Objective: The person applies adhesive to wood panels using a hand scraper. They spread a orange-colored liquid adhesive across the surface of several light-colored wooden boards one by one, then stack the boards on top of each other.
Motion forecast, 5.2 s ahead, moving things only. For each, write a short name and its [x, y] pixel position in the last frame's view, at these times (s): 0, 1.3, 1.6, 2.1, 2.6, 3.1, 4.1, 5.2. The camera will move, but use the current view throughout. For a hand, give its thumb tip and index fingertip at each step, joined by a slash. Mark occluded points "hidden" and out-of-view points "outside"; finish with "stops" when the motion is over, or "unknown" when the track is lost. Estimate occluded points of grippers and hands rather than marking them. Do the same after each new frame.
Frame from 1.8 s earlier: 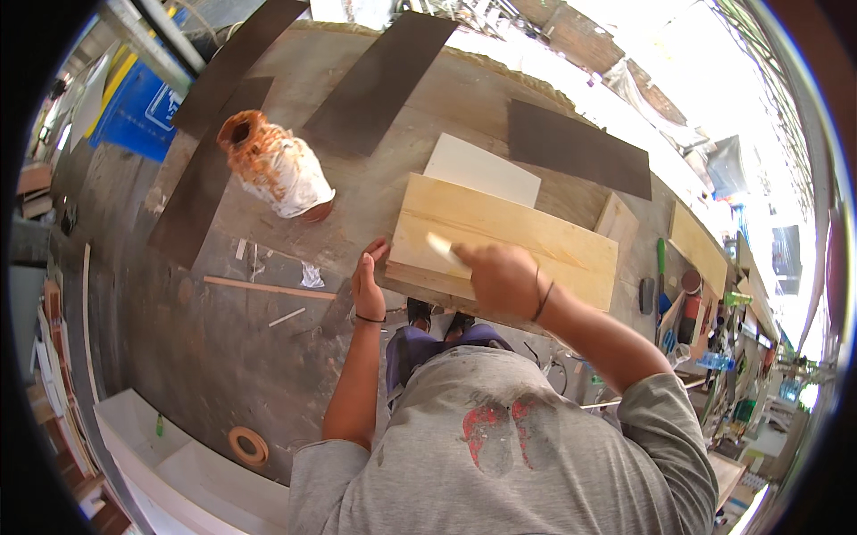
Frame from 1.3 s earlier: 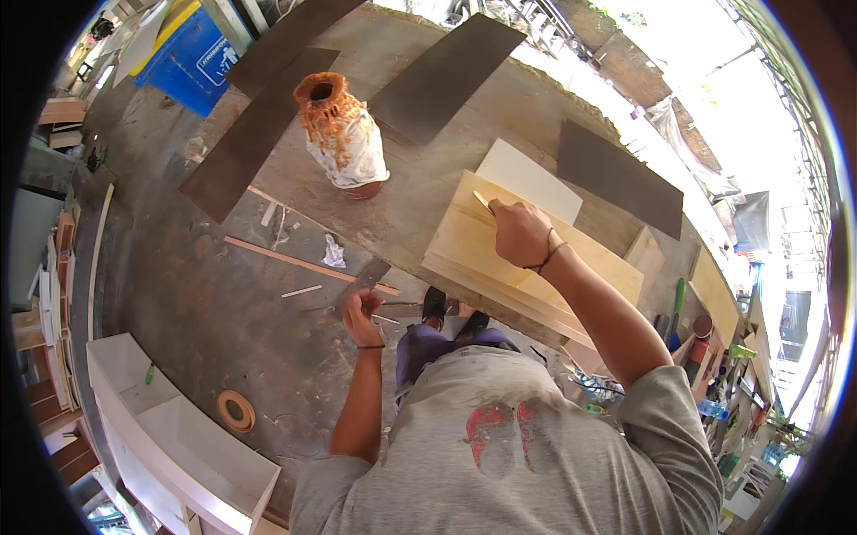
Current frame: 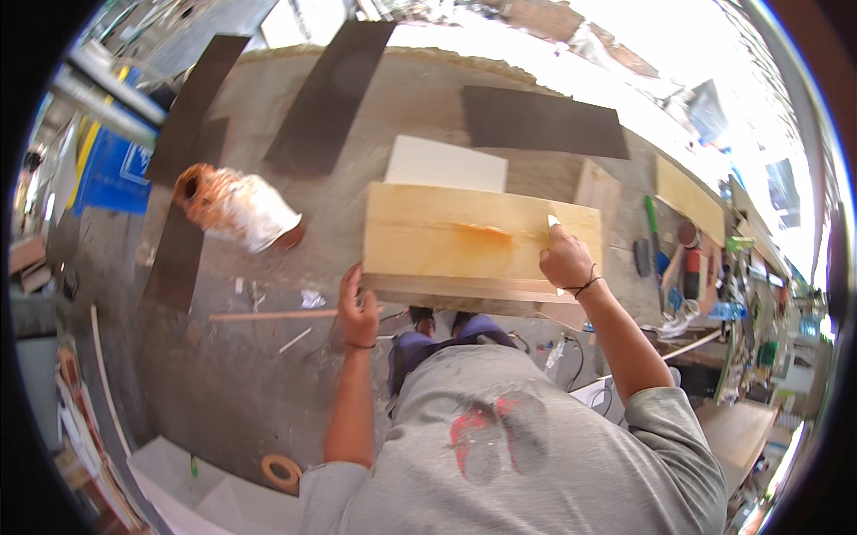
white glue-stained scraper: [553, 223] [450, 203] [459, 248] [568, 254] [512, 315] [408, 197] [223, 195] [580, 288]
left hand: [368, 293]/[361, 267] [371, 293]/[363, 262] [364, 297]/[357, 262] [368, 301]/[356, 267] [352, 364]/[344, 354] [332, 312]/[315, 299] [283, 225]/[240, 217] [362, 235]/[368, 234]
right hand: [549, 250]/[553, 232] [458, 233]/[452, 213] [473, 271]/[457, 267] [581, 282]/[571, 257] [536, 343]/[518, 314] [476, 224]/[415, 168] [282, 204]/[220, 204] [600, 289]/[593, 277]

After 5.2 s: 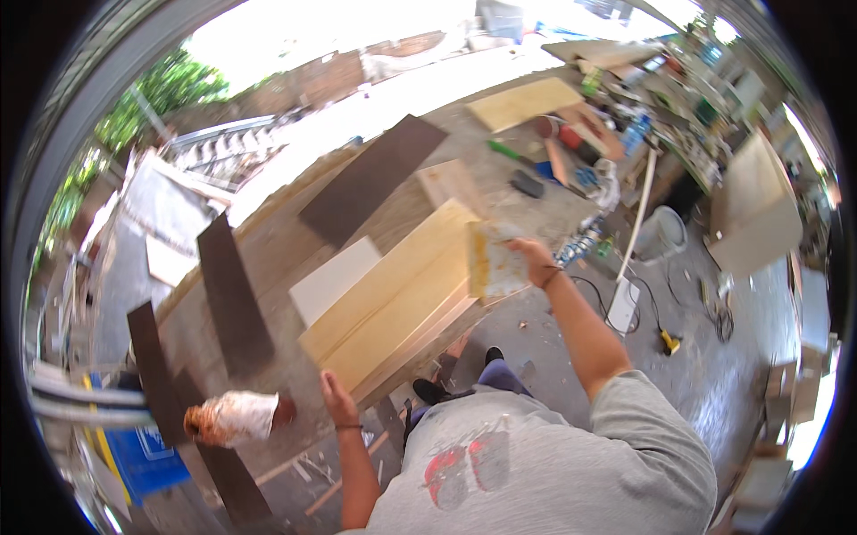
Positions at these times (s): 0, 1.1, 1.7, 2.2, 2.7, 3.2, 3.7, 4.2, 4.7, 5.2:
white glue-stained scraper: [497, 259] [562, 270] [624, 204] [610, 158] [616, 152] [587, 153] [506, 357] [372, 433] [300, 346] [301, 345]
light wooden board: [395, 294] [458, 278] [551, 183] [552, 153] [559, 150] stops
left hand: [325, 373]/[333, 368] [315, 391]/[339, 371] [439, 230]/[454, 224] [487, 191]/[489, 193] [508, 181]/[497, 189] [572, 247]/[541, 259] [540, 368]/[532, 355] [410, 425]/[411, 411] [327, 354]/[331, 348] [327, 352]/[328, 346]
right hand: [510, 245]/[499, 242] [577, 259]/[562, 250] [641, 201]/[631, 191] [624, 151]/[614, 146] [627, 147]/[615, 146] [604, 149]/[585, 148] [538, 325]/[521, 329] [372, 359]/[349, 337] [424, 268]/[421, 238] [437, 287]/[428, 258]

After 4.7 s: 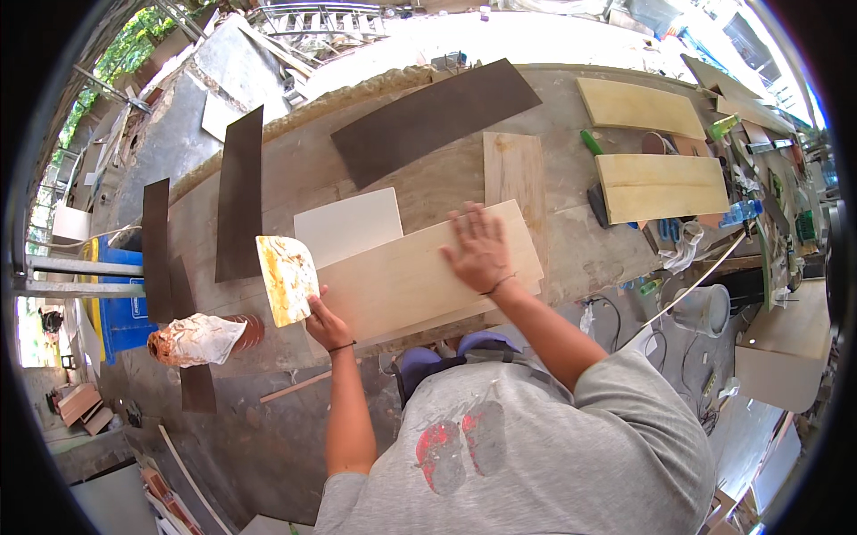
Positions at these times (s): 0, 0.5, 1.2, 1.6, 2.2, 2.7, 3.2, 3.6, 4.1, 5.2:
white glue-stained scraper: [288, 278] [288, 279] [508, 192] [513, 204] [554, 187] [553, 188] [567, 192] [584, 197] [596, 237] [596, 250]
white-wrapped glue bottle: [204, 340] [204, 340] [204, 340] [204, 340] [204, 340] [204, 340] [204, 340] [203, 317] [281, 340] [327, 308]
left hand: [310, 297]/[320, 288] [310, 297]/[316, 286] [475, 262]/[459, 233] [326, 311]/[303, 303] [353, 332]/[325, 319] [324, 339]/[318, 339] [248, 348]/[220, 373] [225, 317]/[186, 310] [283, 364]/[277, 313] [308, 340]/[302, 290]
right hand: [445, 248]/[457, 212] [449, 274]/[455, 239] [523, 214]/[512, 202] [533, 226]/[529, 221] [570, 211]/[564, 207] [568, 208]/[563, 203] [585, 215]/[581, 199] [596, 229]/[595, 218] [620, 263]/[615, 248] [625, 282]/[619, 257]

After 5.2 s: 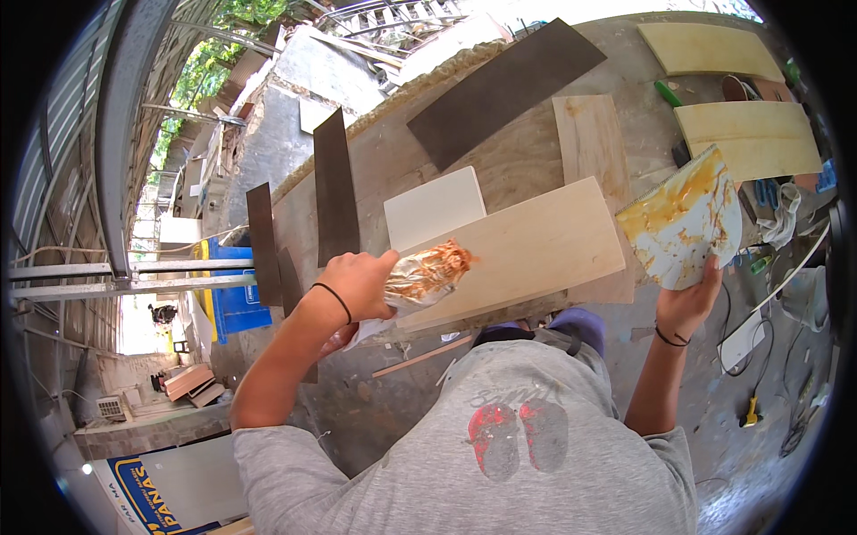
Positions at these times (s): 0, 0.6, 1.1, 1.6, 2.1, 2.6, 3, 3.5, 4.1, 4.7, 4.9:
white glue-stained scraper: [683, 221] [561, 196] [429, 286] [446, 276] [433, 285] [455, 265] [402, 228] [400, 234] [456, 188] [535, 209] [538, 160]
white-wrapped glue bottle: [406, 286] [358, 316] [338, 328] [315, 328] stops
left hand: [389, 315]/[385, 270] [364, 343]/[344, 309] [369, 345]/[328, 318] [341, 323]/[311, 327] [346, 329]/[325, 346] [426, 303]/[415, 304] [423, 305]/[414, 306] [423, 306]/[414, 305] [419, 313]/[415, 310] [414, 317]/[413, 315] [411, 317]/[412, 315]
right hand: [714, 260]/[709, 229] [591, 230]/[588, 205] [477, 285]/[447, 282] [481, 273]/[446, 260] [452, 262]/[440, 263] [462, 254]/[443, 234] [414, 221]/[403, 202] [412, 222]/[399, 205] [481, 187]/[472, 165] [558, 201]/[555, 179] [559, 161]/[558, 139]

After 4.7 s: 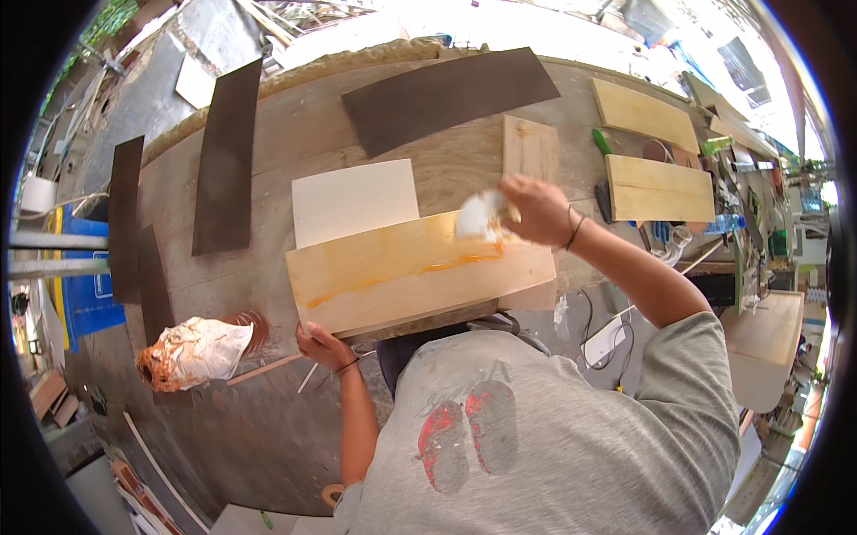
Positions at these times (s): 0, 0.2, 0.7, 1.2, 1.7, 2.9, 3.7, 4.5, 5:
white glue-stained scraper: [479, 217] [493, 171] [556, 170] [580, 260] [570, 234] [474, 329] [368, 340] [300, 342] [416, 326]
left hand: [310, 323]/[303, 321] [307, 324]/[302, 320] [304, 323]/[300, 320] [308, 318]/[304, 316] [352, 329]/[296, 304] [353, 324]/[304, 300] [335, 335]/[315, 313] [300, 364]/[296, 354] [337, 341]/[309, 319]
right hand: [506, 213]/[507, 192] [514, 176]/[519, 157] [573, 178]/[586, 158] [588, 256]/[613, 243] [598, 229]/[587, 219] [514, 340]/[488, 321] [410, 348]/[390, 330] [333, 362]/[325, 343] [437, 346]/[407, 322]

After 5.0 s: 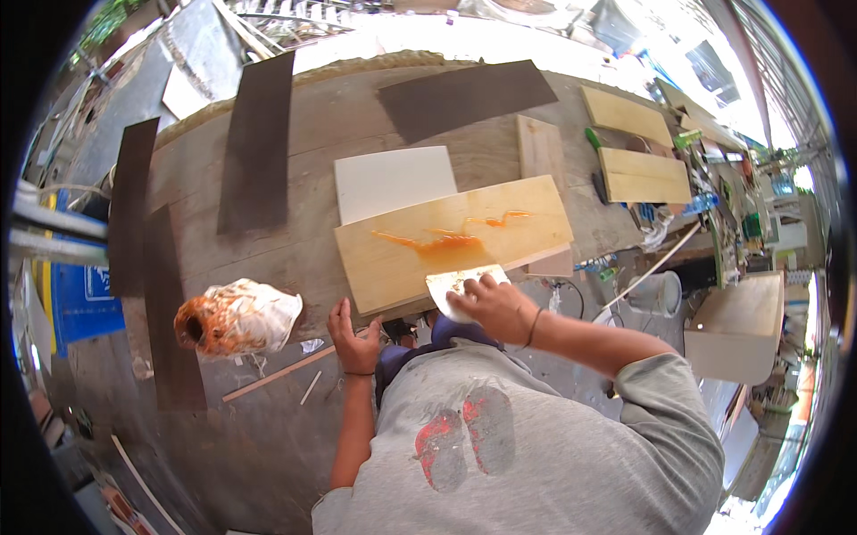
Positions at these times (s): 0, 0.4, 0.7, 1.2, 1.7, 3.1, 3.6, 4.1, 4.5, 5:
white glue-stained scraper: [462, 290] [551, 189] [424, 218] [487, 234] [404, 279] [562, 227] [629, 213] [617, 206] [579, 211] [548, 218]
light wooden board: [455, 242] [455, 242] [455, 242] [455, 242] [455, 242] [440, 245] [504, 225] [520, 232] stops
left hand: [375, 321]/[347, 299] [379, 313]/[349, 291] [380, 313]/[351, 291] [378, 313]/[351, 292] [374, 312]/[350, 291] [364, 306]/[360, 287] [446, 320]/[439, 304] [458, 247]/[447, 221] [354, 269]/[325, 256] [367, 268]/[338, 256]
right hand: [482, 308]/[454, 287] [553, 215]/[551, 204] [439, 239]/[436, 232] [511, 246]/[480, 248] [415, 302]/[405, 289] [559, 268]/[569, 225] [650, 239]/[644, 205] [641, 228]/[626, 199] [613, 231]/[594, 202] [577, 241]/[565, 209]

